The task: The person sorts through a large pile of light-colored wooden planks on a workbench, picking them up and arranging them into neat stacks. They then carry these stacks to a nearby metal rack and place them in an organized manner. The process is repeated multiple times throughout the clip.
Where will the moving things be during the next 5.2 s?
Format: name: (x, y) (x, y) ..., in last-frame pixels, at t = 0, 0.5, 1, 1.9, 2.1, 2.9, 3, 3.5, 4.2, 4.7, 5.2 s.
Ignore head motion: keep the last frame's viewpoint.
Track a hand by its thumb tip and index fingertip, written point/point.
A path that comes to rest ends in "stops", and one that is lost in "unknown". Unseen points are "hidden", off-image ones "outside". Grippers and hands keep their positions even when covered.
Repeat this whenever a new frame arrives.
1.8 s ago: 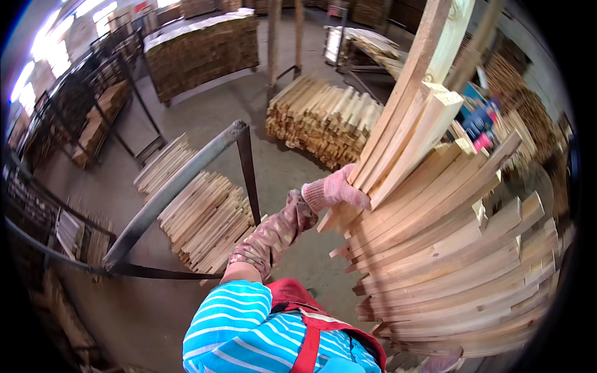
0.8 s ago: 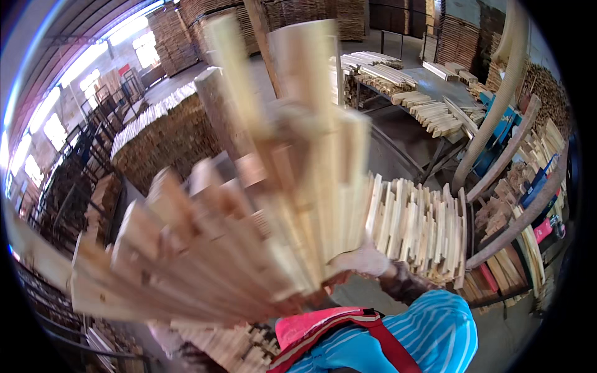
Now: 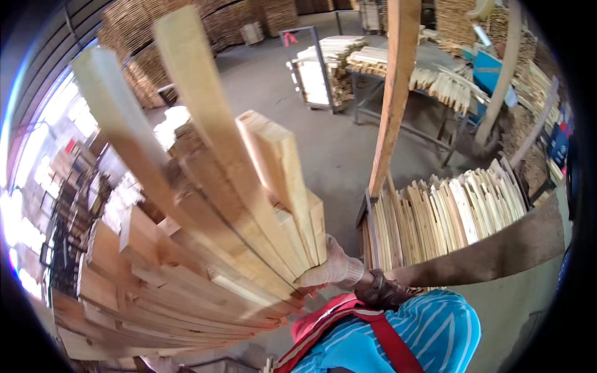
large bundle of wooden planks: (191, 247) (261, 166) (280, 121) (233, 62) (232, 60) (284, 41) (292, 40) (322, 70) (321, 80) stops
left hand: (171, 325)/(164, 315) (172, 180)/(175, 176) (213, 131)/(214, 129) (205, 74)/(203, 76) (207, 68)/(204, 70) (255, 39)/(258, 39) (266, 38)/(270, 37) (322, 50)/(324, 54) (322, 60)/(324, 65) (318, 65)/(323, 68) (327, 64)/(332, 66)
right hand: (294, 282)/(285, 241) (285, 187)/(306, 171) (305, 128)/(324, 116) (255, 57)/(260, 54) (253, 53)/(258, 51) (278, 41)/(286, 40) (282, 42)/(290, 42) (299, 55)/(303, 60) (308, 62)/(309, 67) (323, 55)/(325, 59) (322, 62)/(328, 63)

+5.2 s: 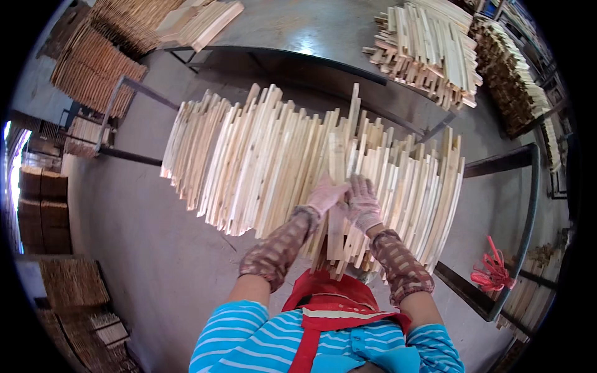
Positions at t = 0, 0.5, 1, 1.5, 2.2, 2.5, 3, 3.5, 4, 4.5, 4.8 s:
left hand: (345, 184)/(329, 174) (329, 172)/(320, 171) (322, 197)/(315, 197) (432, 243)/(427, 241) (543, 168)/(541, 170) (519, 175)/(517, 173) (544, 139)/(543, 140) (543, 118)/(540, 119) (532, 78)/(529, 79) (515, 42)/(514, 43) (507, 42)/(506, 43)
right hand: (338, 201)/(347, 178) (362, 265)/(364, 253) (425, 310)/(423, 307) (487, 266)/(482, 259) (531, 237)/(529, 236) (554, 197)/(551, 197) (557, 177)/(555, 178) (563, 122)/(561, 122) (546, 86)/(545, 88) (536, 60)/(534, 60) (532, 57)/(531, 58)

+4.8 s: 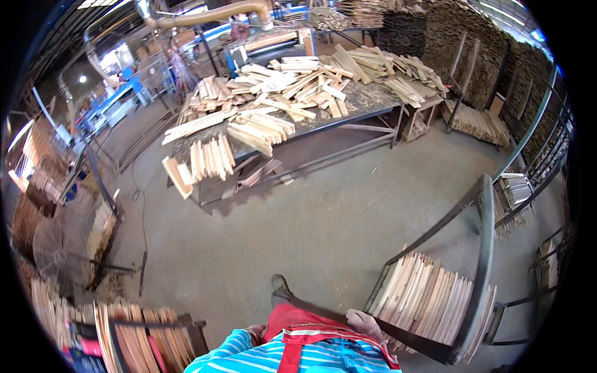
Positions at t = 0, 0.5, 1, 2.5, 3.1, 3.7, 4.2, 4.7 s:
small bundle of pale wooden slats: (260, 131) (260, 131) (263, 130) (169, 259) outside outside outside outside
left hand: (267, 326)/(270, 324) (256, 178)/(256, 182) (257, 148)/(245, 157) (180, 274)/(184, 298) outside outside outside outside
right hand: (349, 315)/(348, 312) (297, 204)/(302, 203) (281, 125)/(290, 120) (201, 230)/(175, 216) outside outside outside outside

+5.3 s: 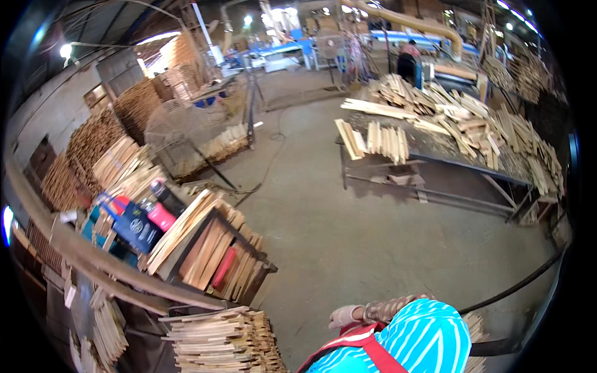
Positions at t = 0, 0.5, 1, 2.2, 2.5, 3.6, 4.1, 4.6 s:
long tan plank with knots: hidden (457, 137) (457, 137) (447, 129) (446, 126) hidden hidden hidden
slim tan wooden plank: hidden hidden hidden (490, 121) (490, 121) (490, 119) (493, 122) (512, 152)
left hand: (279, 345)/(277, 346) (303, 285)/(299, 287) (412, 184)/(411, 186) (443, 151)/(442, 151) (443, 141)/(443, 146) (420, 96)/(412, 89) (468, 119)/(463, 121) (461, 122)/(460, 124)
right hand: (328, 328)/(333, 323) (374, 254)/(372, 254) (450, 211)/(448, 218) (452, 148)/(450, 149) (451, 116)/(454, 109) (490, 136)/(492, 135) (495, 141)/(495, 144) (511, 171)/(515, 171)

